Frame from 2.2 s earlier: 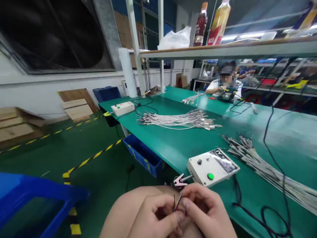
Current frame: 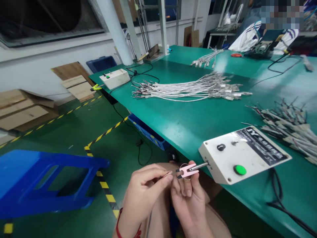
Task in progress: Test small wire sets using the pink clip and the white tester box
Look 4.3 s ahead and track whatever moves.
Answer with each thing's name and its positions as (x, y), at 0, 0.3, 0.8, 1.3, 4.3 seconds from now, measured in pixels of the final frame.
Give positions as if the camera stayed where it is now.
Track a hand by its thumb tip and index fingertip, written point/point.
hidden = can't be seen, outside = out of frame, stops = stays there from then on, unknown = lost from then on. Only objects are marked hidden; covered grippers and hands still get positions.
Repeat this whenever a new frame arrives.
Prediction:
grey cable with thin coloured wire ends: (162, 177) (165, 176) (167, 176) (167, 176) (168, 198)
left hand: (171, 174)/(173, 181) (173, 174)/(175, 181) (174, 174)/(176, 184) (176, 175)/(177, 184) (171, 205)/(171, 214)
right hand: (197, 170)/(187, 164) (198, 170)/(187, 163) (196, 171)/(187, 167) (197, 171)/(186, 163) (172, 192)/(174, 189)

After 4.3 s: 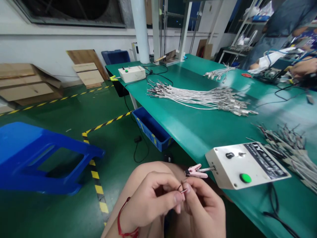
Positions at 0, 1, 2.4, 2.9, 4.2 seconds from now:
grey cable with thin coloured wire ends: (180, 190) (170, 176) (178, 172) stops
left hand: (185, 195)/(183, 204) (178, 177)/(176, 183) (182, 174)/(185, 177) stops
right hand: (185, 186)/(184, 184) (207, 186)/(196, 197) (207, 172)/(195, 168) (207, 172)/(194, 165) (239, 186)/(257, 180)

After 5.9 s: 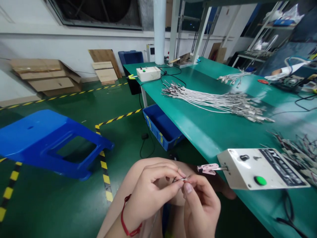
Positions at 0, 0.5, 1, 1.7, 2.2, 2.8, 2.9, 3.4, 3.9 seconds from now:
grey cable with thin coloured wire ends: (178, 180) (179, 181) (180, 177) (184, 169) (186, 168) (187, 167) stops
left hand: (184, 183)/(187, 184) (186, 184)/(187, 186) (187, 179)/(188, 184) (189, 169)/(189, 175) (192, 168)/(191, 173) (192, 168)/(192, 171) (192, 168)/(193, 171) stops
right hand: (186, 183)/(186, 185) (189, 184)/(189, 184) (205, 180)/(192, 180) (216, 173)/(206, 159) (217, 174)/(209, 160) (215, 171)/(208, 165) stops

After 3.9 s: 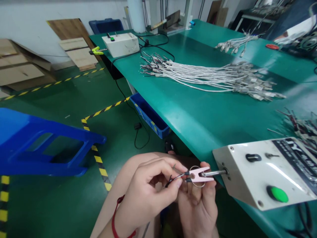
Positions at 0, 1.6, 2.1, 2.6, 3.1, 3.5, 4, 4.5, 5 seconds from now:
grey cable with thin coloured wire ends: (172, 179) (173, 179) (167, 182) (179, 215) (181, 220) (179, 216) (182, 215) (165, 186) (165, 180)
pink clip: (199, 175) (203, 181) (203, 181) (203, 181) (203, 181) (203, 181) (203, 181) (201, 175) (199, 176)
left hand: (179, 178)/(180, 187) (178, 178)/(182, 184) (172, 179)/(176, 187) (189, 215)/(186, 224) (187, 219)/(186, 233) (187, 216)/(186, 227) (190, 225)/(186, 227) (173, 184)/(178, 188) (170, 179)/(179, 183)

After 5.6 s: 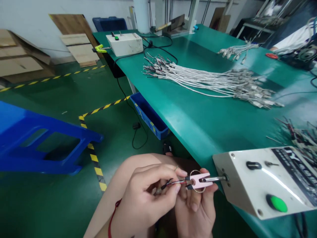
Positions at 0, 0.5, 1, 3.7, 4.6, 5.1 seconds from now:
grey cable with thin coloured wire ends: (169, 183) (171, 184) (171, 185) (163, 203) (183, 222) (177, 229)
pink clip: (199, 180) (199, 180) (199, 181) (202, 188) stops
left hand: (176, 182)/(184, 185) (177, 183)/(186, 188) (178, 183)/(185, 188) (175, 206)/(178, 212) (187, 229)/outside (180, 226)/(183, 236)
right hand: (215, 182)/(200, 172) (215, 182)/(201, 176) (214, 183)/(199, 177) outside/(218, 230) (196, 215)/(201, 207) outside

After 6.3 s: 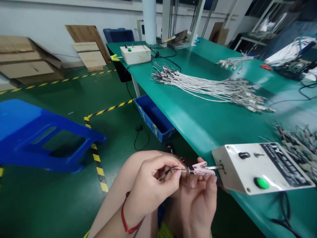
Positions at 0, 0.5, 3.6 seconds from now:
grey cable with thin coloured wire ends: (171, 170) (173, 168) (165, 178)
left hand: (179, 172)/(183, 171) (181, 171)/(183, 171) (173, 178)/(177, 181)
right hand: (214, 175)/(201, 162) (210, 173)/(202, 162) (193, 192)/(198, 187)

